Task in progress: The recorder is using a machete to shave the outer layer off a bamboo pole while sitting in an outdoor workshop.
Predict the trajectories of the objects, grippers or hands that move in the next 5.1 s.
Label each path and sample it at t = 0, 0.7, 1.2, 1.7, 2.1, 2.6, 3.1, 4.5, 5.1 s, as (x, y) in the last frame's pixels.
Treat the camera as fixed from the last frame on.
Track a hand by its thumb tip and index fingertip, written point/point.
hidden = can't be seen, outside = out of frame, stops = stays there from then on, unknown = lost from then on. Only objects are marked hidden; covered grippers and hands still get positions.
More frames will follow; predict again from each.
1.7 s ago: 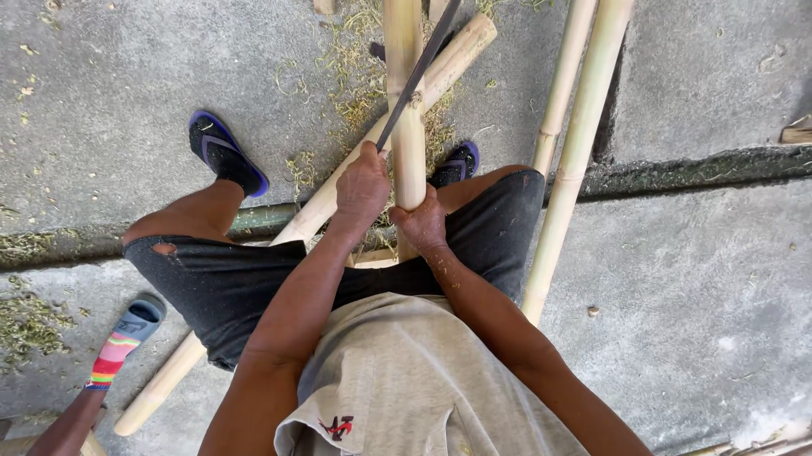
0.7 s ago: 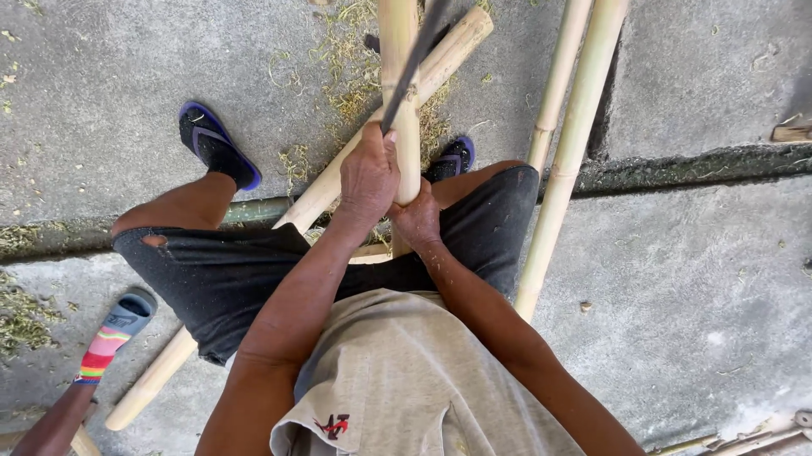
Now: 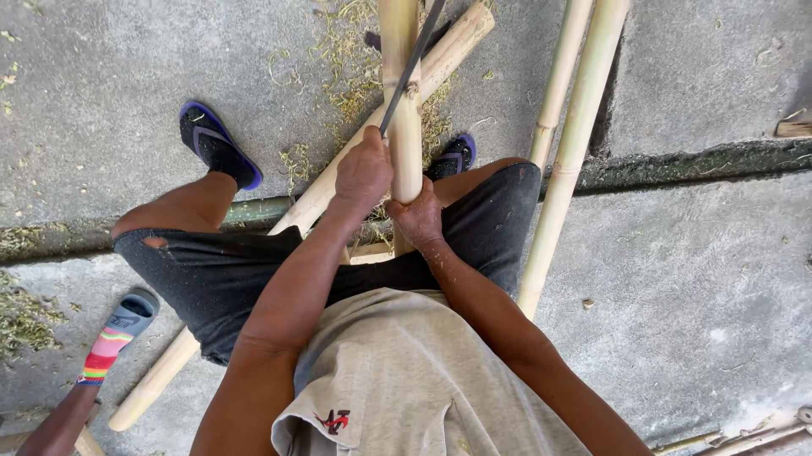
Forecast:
machete: (397, 98) (388, 89) (400, 103) (350, 75) (356, 84) (392, 96) (363, 70) (392, 93) (393, 97)
left hand: (385, 138)/(377, 133) (386, 135)/(379, 131) (388, 144)/(377, 141) (363, 96)/(363, 111) (369, 112)/(368, 125) (374, 112)/(367, 125) (369, 99)/(361, 113) (381, 112)/(374, 121) (379, 122)/(376, 136)

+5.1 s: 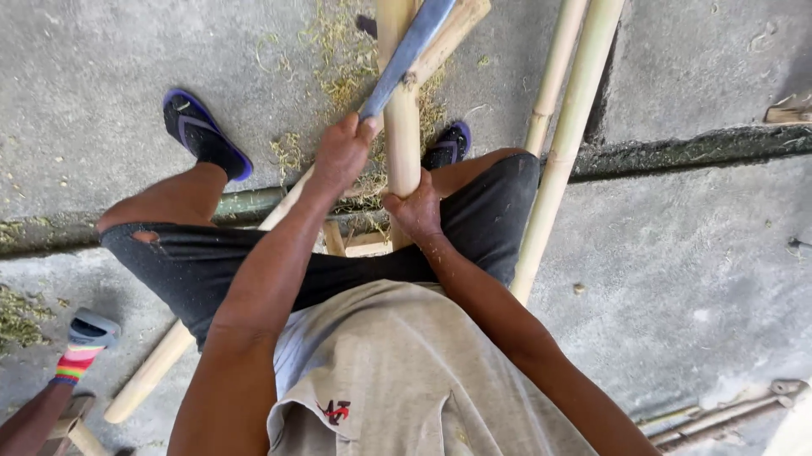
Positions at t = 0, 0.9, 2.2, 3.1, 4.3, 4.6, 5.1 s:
machete: (384, 89) (386, 92) (373, 77) (383, 85) (373, 78) (366, 83) (399, 82)
shaved bamboo pole with a knot: (400, 79) (403, 82) (396, 84) (400, 86) (404, 113) (400, 92) (400, 83)
left hand: (371, 114)/(368, 129) (376, 115)/(370, 131) (352, 96)/(335, 105) (365, 121)/(356, 130) (351, 105)/(335, 112) (349, 112)/(330, 123) (384, 100)/(362, 104)
right hand: (388, 194)/(414, 167) (386, 194)/(412, 170) (387, 192)/(409, 167) (387, 194)/(398, 173) (395, 205)/(409, 184) (391, 196)/(405, 175) (389, 183)/(408, 163)

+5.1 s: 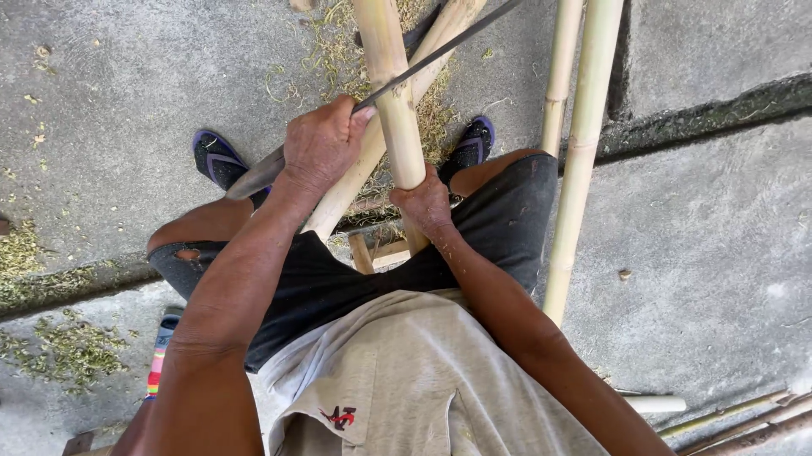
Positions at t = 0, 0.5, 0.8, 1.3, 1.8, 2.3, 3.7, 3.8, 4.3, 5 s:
machete: (383, 91) (380, 75) (375, 93) (387, 98) (372, 74) (399, 90) (384, 89) (388, 92) (383, 67) (373, 80)
left hand: (370, 112)/(351, 118) (370, 103)/(353, 111) (366, 107)/(351, 112) (378, 110)/(358, 120) (366, 103)/(352, 108) (386, 105)/(370, 112) (366, 109)/(353, 116) (359, 113)/(348, 119) (371, 90)/(361, 98) (343, 85)/(342, 102)

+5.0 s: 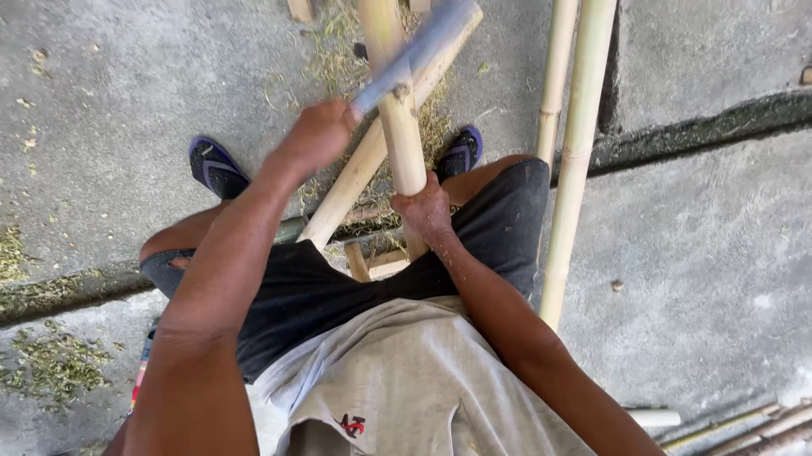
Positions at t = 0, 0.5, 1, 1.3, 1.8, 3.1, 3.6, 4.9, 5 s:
machete: (376, 90) (374, 96) (408, 91) (416, 89) (413, 105) (362, 81) (358, 77) (366, 62) (372, 59)
left hand: (346, 94)/(345, 111) (356, 124)/(348, 128) (392, 109)/(375, 107) (398, 109)/(380, 107) (390, 114)/(374, 117) (340, 105)/(335, 125) (345, 105)/(341, 122) (357, 92)/(347, 105) (368, 87)/(357, 95)
right hand: (399, 195)/(420, 175) (399, 210)/(417, 187) (401, 210)/(416, 190) (396, 211)/(416, 187) (399, 211)/(416, 192) (397, 218)/(414, 197) (398, 215)/(416, 190) (399, 214)/(423, 189) (400, 214)/(424, 188)

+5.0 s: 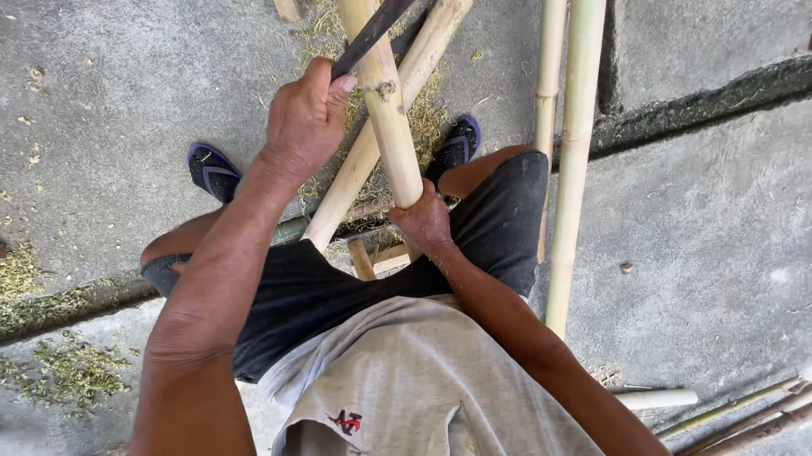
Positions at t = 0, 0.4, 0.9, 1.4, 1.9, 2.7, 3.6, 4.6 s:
machete: (353, 53) (372, 76) (370, 82) (383, 95) (363, 97) (358, 107) (365, 108) (361, 97)
left hand: (350, 82)/(341, 91) (353, 104)/(335, 112) (359, 99)/(342, 106) (363, 118)/(346, 121) (352, 118)/(334, 125) (347, 126)/(330, 132) (344, 130)/(332, 131) (353, 129)/(337, 130)

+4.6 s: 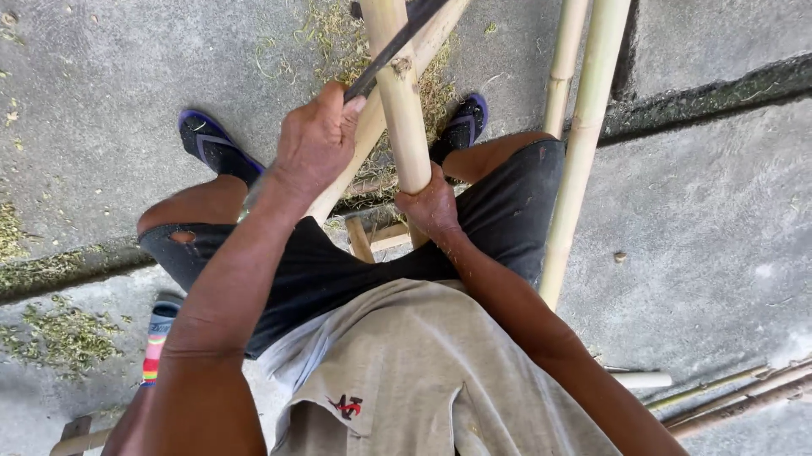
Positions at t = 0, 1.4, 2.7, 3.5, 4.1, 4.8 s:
machete: (369, 72) (367, 78) (367, 82) (334, 49) (363, 78) (355, 60)
shaved bamboo pole with a knot: (397, 67) (390, 68) (393, 80) stops
left hand: (360, 106)/(343, 107) (349, 113)/(334, 119) (349, 96)/(343, 110) (333, 81)/(334, 107) (351, 103)/(341, 115) (348, 96)/(341, 113)

